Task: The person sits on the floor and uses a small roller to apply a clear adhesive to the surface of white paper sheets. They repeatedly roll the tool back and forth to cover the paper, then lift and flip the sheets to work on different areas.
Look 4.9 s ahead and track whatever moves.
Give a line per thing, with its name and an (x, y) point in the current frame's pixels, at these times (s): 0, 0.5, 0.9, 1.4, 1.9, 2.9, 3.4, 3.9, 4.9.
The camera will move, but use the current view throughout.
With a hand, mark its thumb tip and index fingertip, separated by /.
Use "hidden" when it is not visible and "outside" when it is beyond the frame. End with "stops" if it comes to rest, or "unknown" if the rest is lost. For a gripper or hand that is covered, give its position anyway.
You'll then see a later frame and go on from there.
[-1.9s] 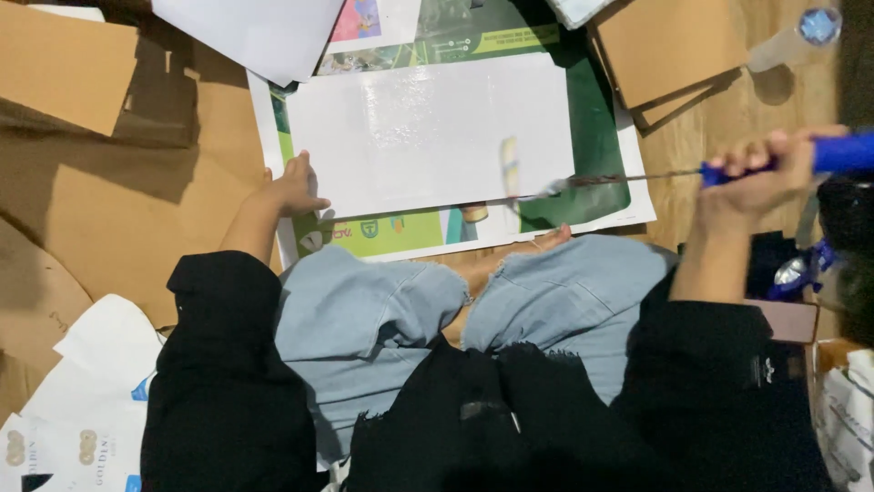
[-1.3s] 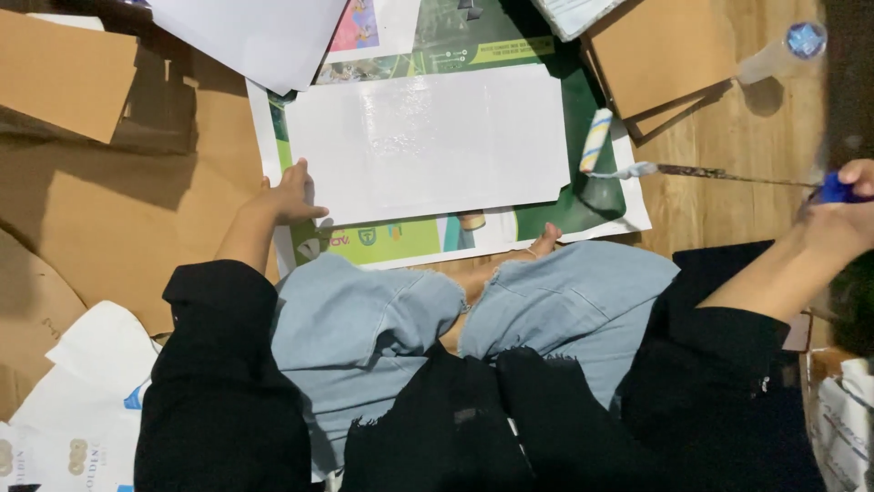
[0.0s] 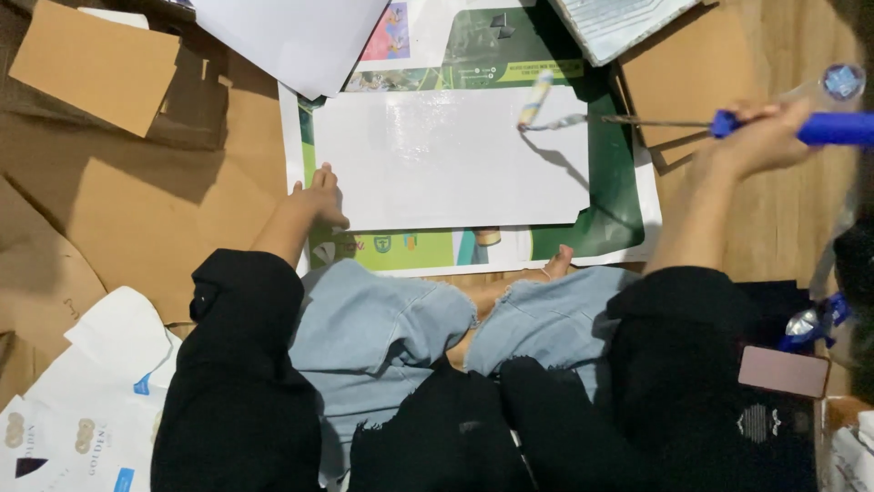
small roller with blue handle: (713, 126) (659, 128) (466, 125) (404, 269) (367, 243) (388, 215) (400, 195) (542, 212) (463, 188)
left hand: (344, 226)/(330, 175) (335, 185)/(337, 170) (298, 157)/(291, 146) (281, 138)/(291, 148) (243, 144)/(278, 157) (286, 140)/(305, 163) (299, 141)/(311, 161) (293, 141)/(314, 163) (230, 138)/(255, 135)
right hand: (783, 102)/(773, 116) (724, 75)/(718, 105) (488, 81)/(511, 88) (417, 321)/(435, 317) (360, 289)/(381, 292) (383, 252)/(399, 256) (398, 224)/(410, 230) (583, 168)/(591, 183) (481, 160)/(492, 172)

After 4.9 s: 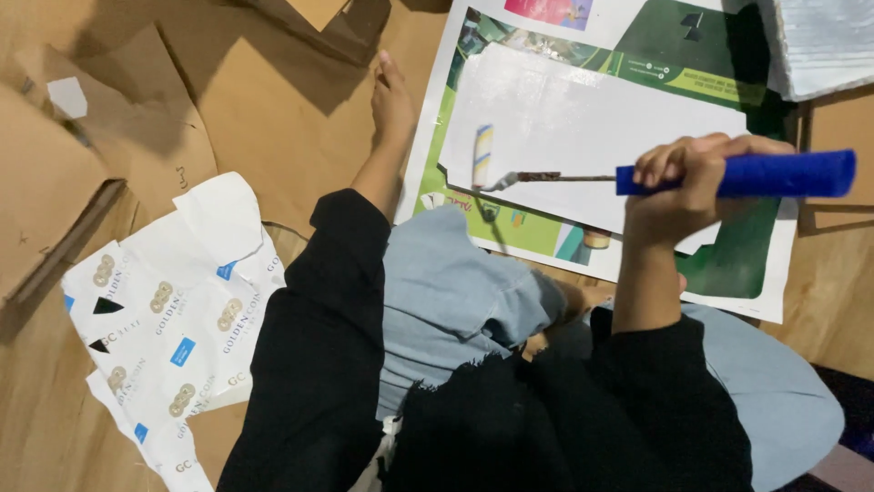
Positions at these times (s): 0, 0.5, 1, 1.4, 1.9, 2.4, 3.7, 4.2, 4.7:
small roller with blue handle: (635, 179) (598, 158) (866, 271) (738, 252) (707, 243) outside (677, 96) (778, 151) outside
white paper sheet with notched corners: (590, 145) (590, 145) (590, 145) (590, 145) (590, 145) (590, 145) (590, 145) (596, 140) (618, 129)
left hand: (383, 59)/(396, 63) (385, 60)/(405, 79) (454, 112)/(435, 125) (456, 104)/(442, 118) (457, 94)/(443, 109) (436, 108)/(441, 108) (439, 116)/(441, 111) (444, 111)/(440, 112) (455, 101)/(452, 94)
right hand: (670, 156)/(679, 172) (653, 115)/(656, 137) outside (823, 241)/(859, 244) (794, 225)/(809, 232) outside (774, 62)/(759, 77) unknown

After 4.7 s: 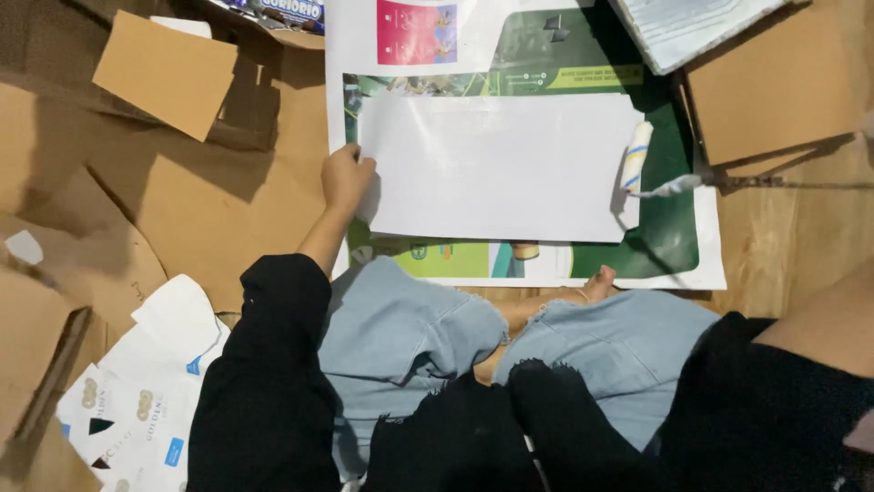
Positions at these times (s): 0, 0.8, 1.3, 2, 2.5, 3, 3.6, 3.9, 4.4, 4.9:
small roller with blue handle: (772, 182) (811, 130) (837, 95) (675, 71) (689, 99) (799, 212) (552, 200) (803, 178) (535, 113) (573, 134)
white paper sheet with notched corners: (498, 167) (411, 74) (350, 10) (346, 79) stops
left hand: (365, 168)/(363, 161) outside (318, 69)/(287, 84) (381, 197)/(382, 191) (373, 201)/(375, 192) (373, 212)/(378, 207) (369, 214)/(371, 209) (369, 217)/(372, 214) (372, 225)/(369, 221) (375, 223)/(372, 218)

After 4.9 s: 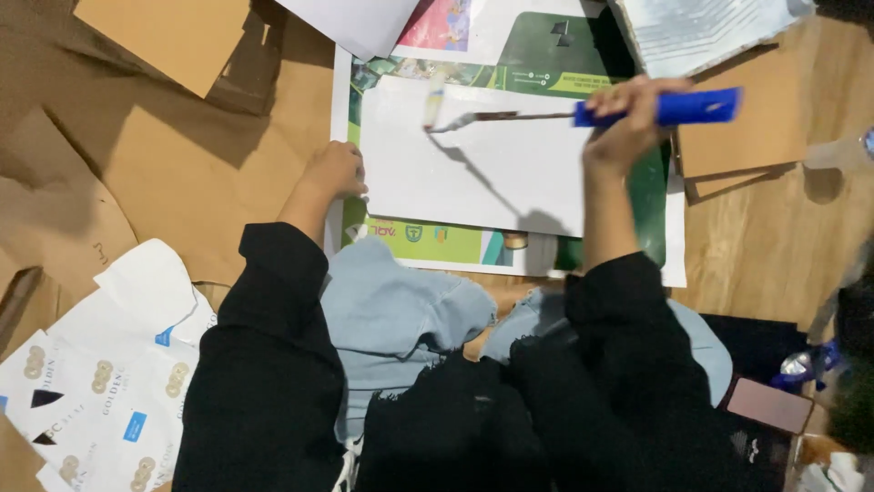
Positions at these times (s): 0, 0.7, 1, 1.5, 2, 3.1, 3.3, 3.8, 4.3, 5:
small roller with blue handle: (580, 113) (541, 186) (580, 213) (439, 242) (416, 183) (542, 200) (616, 186) (552, 204) (685, 255) (460, 211)
left hand: (364, 188)/(360, 182) (349, 170)/(358, 163) (312, 142)/(320, 126) (332, 140)/(331, 143) (324, 126)/(341, 154) (333, 124)/(345, 148) (343, 126)/(348, 148) (331, 123)/(346, 157) (318, 114)/(333, 135) (304, 117)/(306, 132)
right hand: (632, 77)/(661, 77) (587, 149)/(585, 169) (607, 226)/(637, 236) (441, 286)/(447, 290) (415, 217)/(426, 220) (615, 173)/(613, 191) (688, 149)/(731, 145) (610, 170)/(618, 185) (789, 247)/(753, 264) (500, 179)/(512, 187)

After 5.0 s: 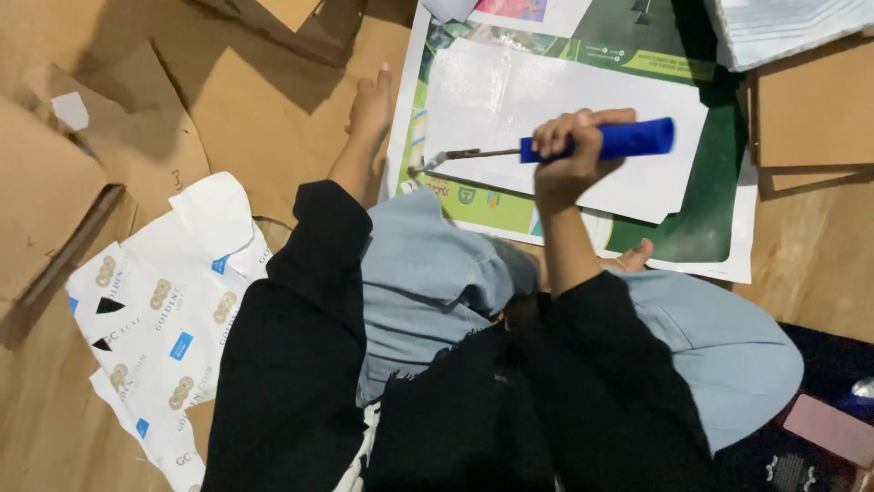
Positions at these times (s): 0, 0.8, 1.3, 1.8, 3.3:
small roller with blue handle: (530, 149) (660, 176) (730, 190) hidden (789, 161)
left hand: (382, 66)/(379, 87) (429, 85)/(417, 108) (424, 87)/(396, 88) (448, 90)/(420, 55) (439, 103)/(417, 100)

